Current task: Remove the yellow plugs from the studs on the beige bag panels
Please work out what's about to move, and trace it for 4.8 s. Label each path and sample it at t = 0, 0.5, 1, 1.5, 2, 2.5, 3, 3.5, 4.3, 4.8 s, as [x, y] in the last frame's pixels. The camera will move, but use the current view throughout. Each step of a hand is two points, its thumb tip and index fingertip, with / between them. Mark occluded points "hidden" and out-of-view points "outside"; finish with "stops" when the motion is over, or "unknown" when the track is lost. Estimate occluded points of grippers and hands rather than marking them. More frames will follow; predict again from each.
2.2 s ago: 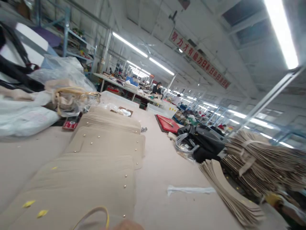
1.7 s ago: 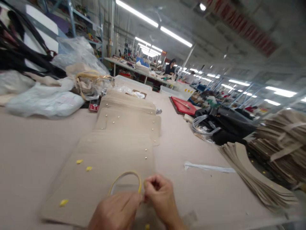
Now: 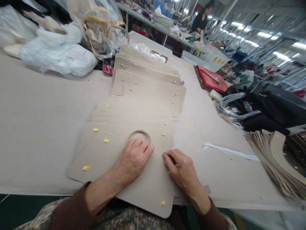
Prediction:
yellow tape roll: [139, 142] [143, 143] [144, 148] [149, 145] [141, 139] [141, 141] [138, 137] [145, 144] [150, 145] [140, 137]
left hand: [149, 152]/[149, 154] [149, 153]/[156, 146] [152, 161]/[158, 149] [158, 155]/[160, 159] [149, 152]/[151, 154] [150, 152]/[150, 155] [151, 145]/[152, 147] [155, 156]/[162, 142] [159, 155]/[159, 160] [149, 149]/[151, 150]
right hand: [166, 155]/[163, 158] [168, 155]/[164, 155] [161, 159]/[154, 160] [167, 145]/[166, 149] [165, 140]/[164, 144] [168, 142]/[166, 143] [164, 147]/[161, 150] [165, 155]/[158, 151] [167, 147]/[166, 150] [168, 140]/[166, 144]

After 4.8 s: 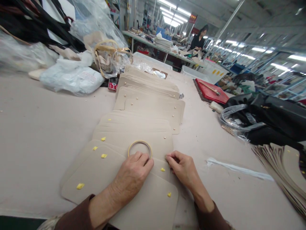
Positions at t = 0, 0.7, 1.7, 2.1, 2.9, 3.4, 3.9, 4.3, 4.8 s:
yellow tape roll: [140, 152] [138, 151] [145, 159] [146, 156] [142, 152] [140, 150] [146, 157] [143, 161] [139, 149]
left hand: [149, 165]/[150, 166] [147, 162]/[149, 162] [154, 173]/[159, 165] [156, 167]/[156, 174] [150, 165]/[151, 167] [150, 160]/[151, 164] [155, 167]/[161, 152] [153, 172]/[155, 176] [149, 159]/[150, 163]
right hand: [168, 156]/[166, 160] [170, 155]/[166, 157] [163, 171]/[156, 173] [163, 160]/[162, 162] [167, 147]/[168, 147] [166, 148]/[164, 151] [165, 166]/[159, 163] [163, 173]/[156, 175] [168, 155]/[168, 159]

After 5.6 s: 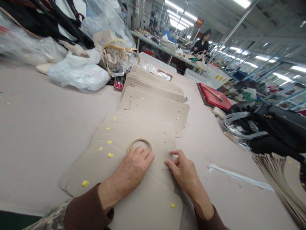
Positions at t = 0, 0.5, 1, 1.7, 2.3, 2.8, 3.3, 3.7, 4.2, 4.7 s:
yellow tape roll: [140, 149] [140, 149] [148, 156] [149, 160] [144, 149] [143, 149] [144, 149] [145, 146] [151, 156] [152, 153]
left hand: [147, 161]/[149, 164] [148, 160]/[150, 163] [155, 167]/[165, 154] [158, 169]/[159, 176] [153, 159]/[153, 164] [151, 162]/[152, 164] [151, 161]/[152, 164] [151, 157]/[155, 160] [161, 169]/[168, 155] [161, 166]/[161, 173]
right hand: [168, 161]/[168, 158] [167, 160]/[166, 164] [168, 167]/[165, 164] [168, 172]/[162, 173] [169, 149]/[168, 154] [166, 150]/[166, 148] [167, 151]/[164, 154] [166, 161]/[164, 166] [169, 167]/[162, 165] [168, 162]/[166, 165]

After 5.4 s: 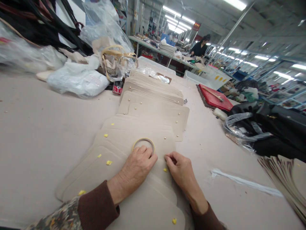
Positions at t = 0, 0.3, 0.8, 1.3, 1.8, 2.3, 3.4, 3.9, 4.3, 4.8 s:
yellow tape roll: [143, 149] [143, 149] [143, 149] [152, 159] [150, 158] [148, 148] [144, 149] [144, 148] [148, 149] [153, 156]
left hand: [152, 161]/[152, 162] [150, 159]/[152, 162] [154, 159]/[153, 163] [161, 169]/[170, 156] [159, 168]/[159, 174] [158, 159]/[158, 166] [152, 161]/[153, 163] [151, 158]/[153, 161] [156, 159]/[163, 156] [163, 171]/[170, 157]
right hand: [167, 156]/[165, 160] [170, 156]/[170, 157] [168, 156]/[165, 160] [170, 168]/[165, 163] [169, 172]/[164, 174] [161, 158]/[162, 161] [168, 146]/[171, 147] [167, 146]/[166, 150] [166, 161]/[165, 164] [170, 167]/[163, 168]

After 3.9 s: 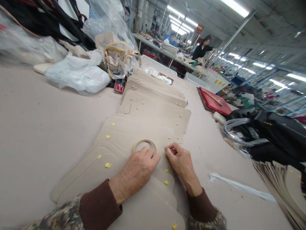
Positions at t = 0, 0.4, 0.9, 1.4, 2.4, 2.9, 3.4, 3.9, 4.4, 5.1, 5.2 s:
yellow tape roll: [145, 149] [150, 151] [156, 159] [163, 159] [148, 148] [148, 148] [154, 149] [159, 157] [160, 154] [151, 148] [151, 148]
left hand: [152, 161]/[154, 164] [158, 162]/[165, 160] [166, 175]/[173, 161] [173, 171]/[171, 176] [157, 160]/[156, 163] [158, 160]/[157, 164] [162, 161]/[163, 162] [168, 169]/[175, 157] [171, 166]/[168, 173] [158, 159]/[159, 162] [157, 159]/[159, 162]
right hand: [168, 149]/[167, 153] [167, 165]/[166, 167] [173, 171]/[166, 172] [176, 161]/[174, 164] [171, 169]/[170, 174] [174, 171]/[172, 174] [169, 172]/[169, 179] [176, 170]/[168, 169] [175, 163]/[172, 166] [172, 156]/[170, 158] [173, 156]/[173, 155]

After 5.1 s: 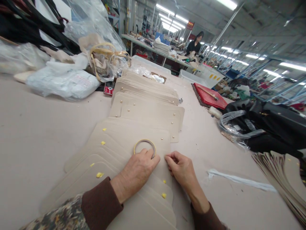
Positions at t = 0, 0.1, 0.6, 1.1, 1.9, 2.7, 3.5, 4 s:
yellow tape roll: [144, 150] [144, 150] [142, 151] [150, 154] [149, 154] [139, 147] [139, 148] [146, 152]
left hand: [151, 160]/[153, 164] [150, 161]/[153, 164] [150, 161]/[152, 165] [161, 166]/[168, 152] [157, 162]/[156, 168] [146, 158]/[149, 161] [146, 158]/[149, 161] [155, 161]/[165, 148]
right hand: [166, 156]/[165, 159] [167, 156]/[168, 155] [167, 156]/[165, 160] [168, 165]/[164, 162] [166, 155]/[165, 158] [161, 162]/[159, 168] [160, 162]/[158, 166] [165, 162]/[160, 158]

